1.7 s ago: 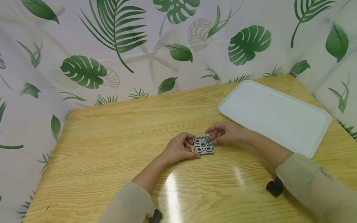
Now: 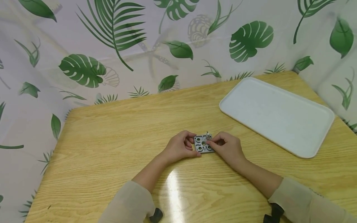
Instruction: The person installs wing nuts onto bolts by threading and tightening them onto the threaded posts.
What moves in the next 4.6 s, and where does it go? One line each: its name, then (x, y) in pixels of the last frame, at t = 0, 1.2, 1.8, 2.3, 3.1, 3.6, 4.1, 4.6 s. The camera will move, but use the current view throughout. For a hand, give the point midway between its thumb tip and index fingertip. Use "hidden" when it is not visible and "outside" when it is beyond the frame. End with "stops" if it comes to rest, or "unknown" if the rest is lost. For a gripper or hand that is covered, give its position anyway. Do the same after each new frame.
right hand: (213, 140) (210, 134) (211, 134) (211, 137) (213, 132) (210, 134) (212, 134) (213, 137)

